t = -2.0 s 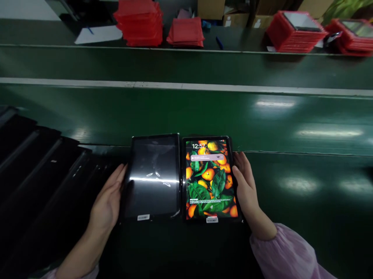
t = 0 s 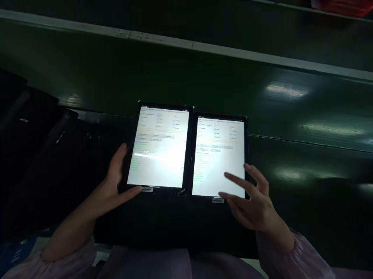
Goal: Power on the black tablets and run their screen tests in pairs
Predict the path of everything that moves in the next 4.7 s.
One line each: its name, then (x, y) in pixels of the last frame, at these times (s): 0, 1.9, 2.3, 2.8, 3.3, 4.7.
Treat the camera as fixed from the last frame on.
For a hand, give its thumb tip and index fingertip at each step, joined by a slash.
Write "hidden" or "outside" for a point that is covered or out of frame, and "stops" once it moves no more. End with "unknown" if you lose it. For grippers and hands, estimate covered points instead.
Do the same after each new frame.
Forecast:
right hand: (231, 193)/(220, 193) (208, 194)/(202, 195) (236, 174)/(225, 174) (236, 154)/(226, 151) (240, 153)/(231, 151) (241, 152)/(231, 151)

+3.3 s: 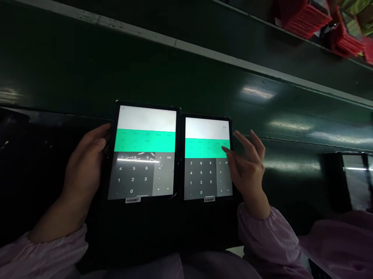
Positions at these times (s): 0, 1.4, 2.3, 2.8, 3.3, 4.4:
black tablet: (207, 158) (208, 159) (202, 152) stops
left hand: (107, 141)/(114, 128) (109, 141)/(109, 125) (114, 149)/(116, 132) (120, 152)/(114, 129) (119, 152)/(115, 128) (114, 139)/(112, 120)
right hand: (226, 152)/(218, 151) (227, 151)/(217, 151) (165, 145)/(166, 151) (154, 151)/(156, 158) (168, 144)/(168, 150) (203, 134)/(200, 136)

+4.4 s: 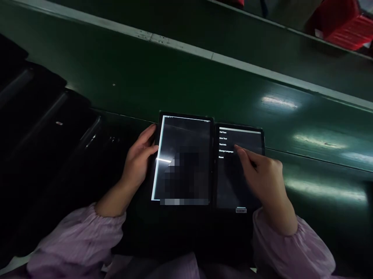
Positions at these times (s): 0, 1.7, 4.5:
black tablet: (184, 160) (183, 160) (332, 183)
left hand: (159, 143)/(158, 126) (173, 134)/(163, 113) unknown
right hand: (240, 148)/(232, 147) (250, 150)/(237, 150) outside

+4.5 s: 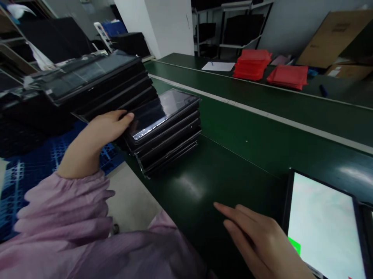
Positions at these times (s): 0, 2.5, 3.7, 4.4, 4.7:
black tablet: (163, 114) (311, 222) (266, 218) (269, 220) (269, 220)
left hand: (127, 110)/(123, 112) (205, 163)/(206, 164) (249, 165)/(250, 161) (249, 159)/(249, 154) (241, 154)/(243, 146)
right hand: (227, 216)/(210, 202) (328, 239)/(319, 232) (299, 213)/(300, 202) (314, 180)/(302, 173) (285, 214)/(273, 203)

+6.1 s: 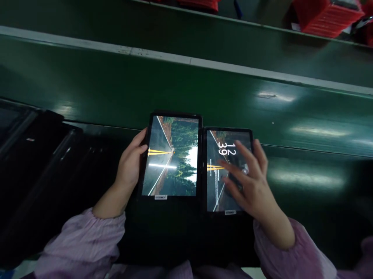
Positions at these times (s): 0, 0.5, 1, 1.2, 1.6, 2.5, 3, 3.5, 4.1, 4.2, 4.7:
left hand: (148, 144)/(150, 130) (147, 140)/(146, 131) (149, 143)/(145, 130) (149, 145)/(146, 130) (155, 150)/(146, 128) (148, 147)/(145, 128) (150, 145)/(145, 128) (149, 150)/(145, 129) (153, 150)/(145, 129) (149, 147)/(146, 129) (155, 150)/(145, 129)
right hand: (221, 174)/(217, 160) (261, 163)/(256, 150) (256, 164)/(254, 150) (256, 164)/(253, 151) (254, 164)/(253, 151) (253, 164)/(251, 151) (252, 163)/(251, 152) (252, 164)/(250, 152) (250, 163)/(251, 152) (251, 164)/(251, 152) (257, 167)/(251, 158)

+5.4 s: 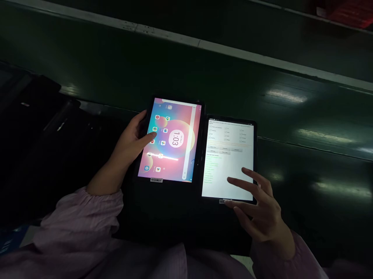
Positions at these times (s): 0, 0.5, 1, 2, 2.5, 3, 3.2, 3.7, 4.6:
left hand: (157, 131)/(146, 111) (155, 129)/(145, 110) (160, 133)/(144, 107) (162, 142)/(142, 109) (165, 138)/(143, 106) (159, 136)/(142, 107) (158, 135)/(142, 108) (160, 137)/(144, 110) (152, 132)/(144, 112)
right hand: (238, 200)/(225, 204) (235, 199)/(224, 202) (242, 180)/(233, 174) (256, 176)/(242, 170) (259, 174)/(245, 168) (258, 172)/(246, 166) (259, 174)/(246, 167) (240, 185)/(228, 181) (259, 163)/(245, 160)

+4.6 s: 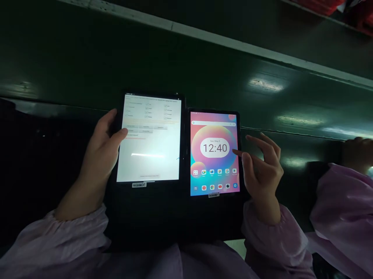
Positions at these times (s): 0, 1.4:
right hand: (243, 153)/(230, 151) (237, 151)/(226, 143)

